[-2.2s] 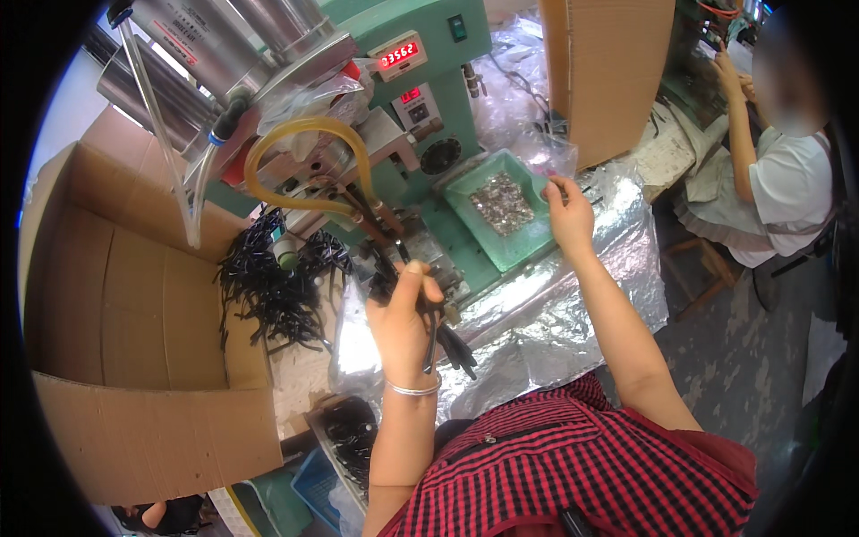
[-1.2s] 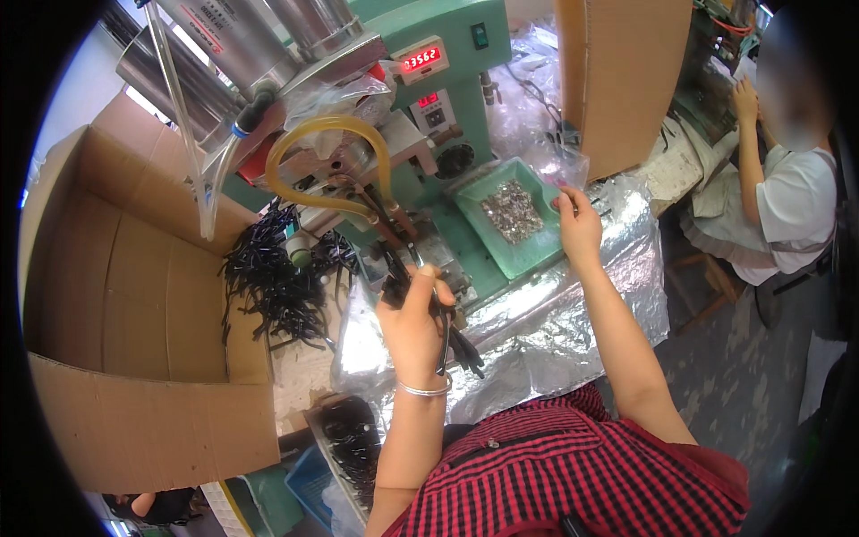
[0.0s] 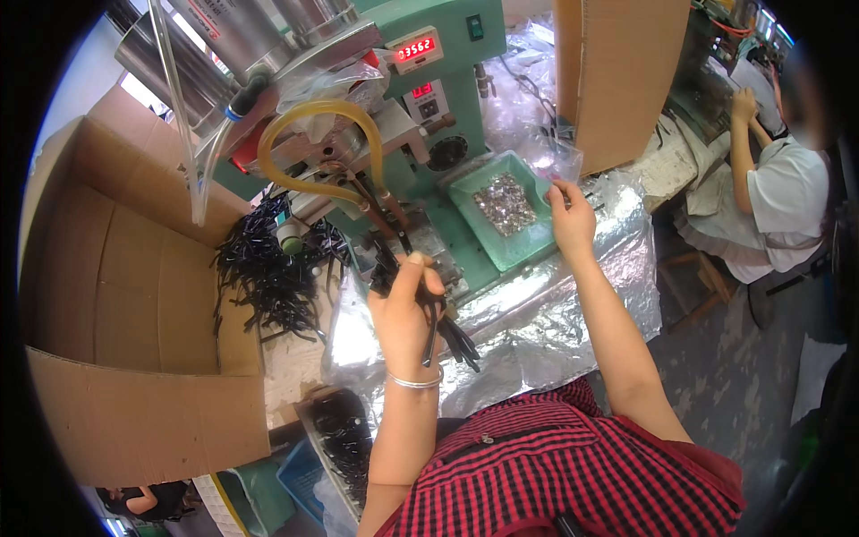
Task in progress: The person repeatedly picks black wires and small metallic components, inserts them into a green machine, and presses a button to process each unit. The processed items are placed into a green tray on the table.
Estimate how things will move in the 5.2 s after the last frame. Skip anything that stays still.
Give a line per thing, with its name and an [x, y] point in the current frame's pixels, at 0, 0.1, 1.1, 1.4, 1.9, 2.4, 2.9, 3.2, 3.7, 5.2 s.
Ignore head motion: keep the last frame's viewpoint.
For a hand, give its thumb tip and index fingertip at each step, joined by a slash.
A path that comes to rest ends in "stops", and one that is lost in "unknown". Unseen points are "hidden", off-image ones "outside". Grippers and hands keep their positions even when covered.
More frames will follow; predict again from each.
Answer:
bundle of black strips: [424, 306] [423, 306] [425, 308] [427, 308] [418, 301] [418, 300] [422, 306] [420, 326] [330, 315] [301, 280]
black strip: [425, 298] [426, 299] [422, 298] [424, 298] [424, 297] [423, 296] [425, 300] [427, 306] [470, 289] [431, 270]
left hand: [415, 254]/[421, 262] [416, 254]/[422, 262] [410, 256]/[420, 260] [409, 257]/[421, 259] [412, 254]/[417, 260] [412, 255]/[418, 261] [416, 260]/[423, 266] [423, 276]/[428, 280] [339, 267]/[330, 271] [293, 234]/[284, 245]
right hand: [554, 190]/[554, 184] [553, 191]/[554, 185] [551, 191]/[553, 184] [551, 191]/[553, 184] [552, 189]/[554, 184] [552, 191]/[554, 185] [554, 186]/[551, 185] [558, 201]/[562, 187] [459, 288]/[453, 292] [428, 278]/[438, 284]

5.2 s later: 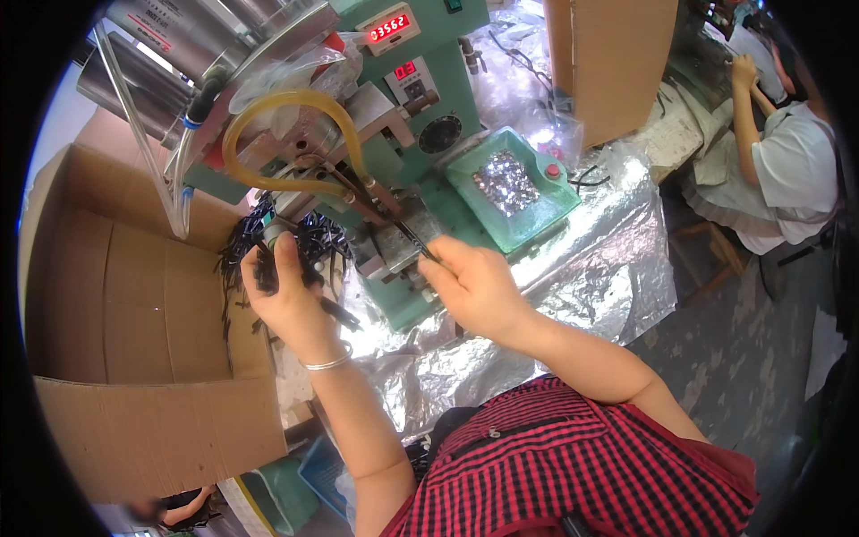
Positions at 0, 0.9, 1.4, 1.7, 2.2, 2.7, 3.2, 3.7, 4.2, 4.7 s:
bundle of black strips: [298, 278] [301, 280] [301, 282] [323, 325] [276, 358] [387, 486] [445, 514] [438, 513] hidden hidden
black strip: [431, 258] [422, 263] [428, 263] [491, 264] hidden hidden hidden hidden hidden [465, 233]
left hand: [284, 232]/[277, 244] [284, 232]/[276, 242] [284, 233]/[278, 245] [320, 278]/[318, 285] [275, 342]/[281, 344] [387, 474]/[390, 482] [436, 522]/[437, 522] [412, 531]/[422, 530] [331, 384]/[325, 377] [300, 327]/[301, 332]
right hand: [428, 266]/[440, 271] [418, 268]/[430, 284] [424, 269]/[429, 282] [482, 266]/[485, 274] [487, 216]/[489, 201] [546, 260]/[539, 256] [489, 318]/[486, 315] [483, 342]/[479, 340] [482, 357]/[477, 353] [523, 326]/[518, 322]

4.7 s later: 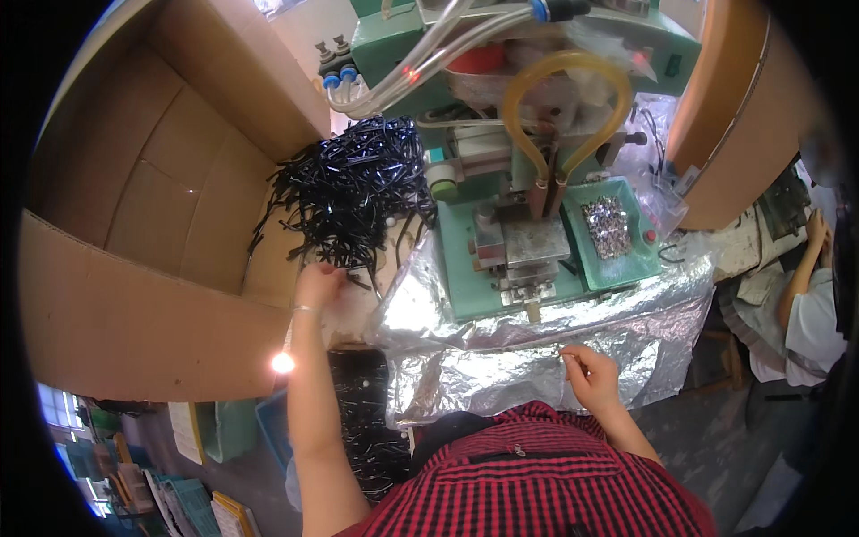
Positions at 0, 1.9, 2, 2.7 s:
black strip: [349, 277] [548, 286] stops
left hand: [341, 273]/[338, 279] [416, 175]/[391, 183] stops
right hand: [568, 359]/[564, 353] [546, 271]/[531, 292] stops

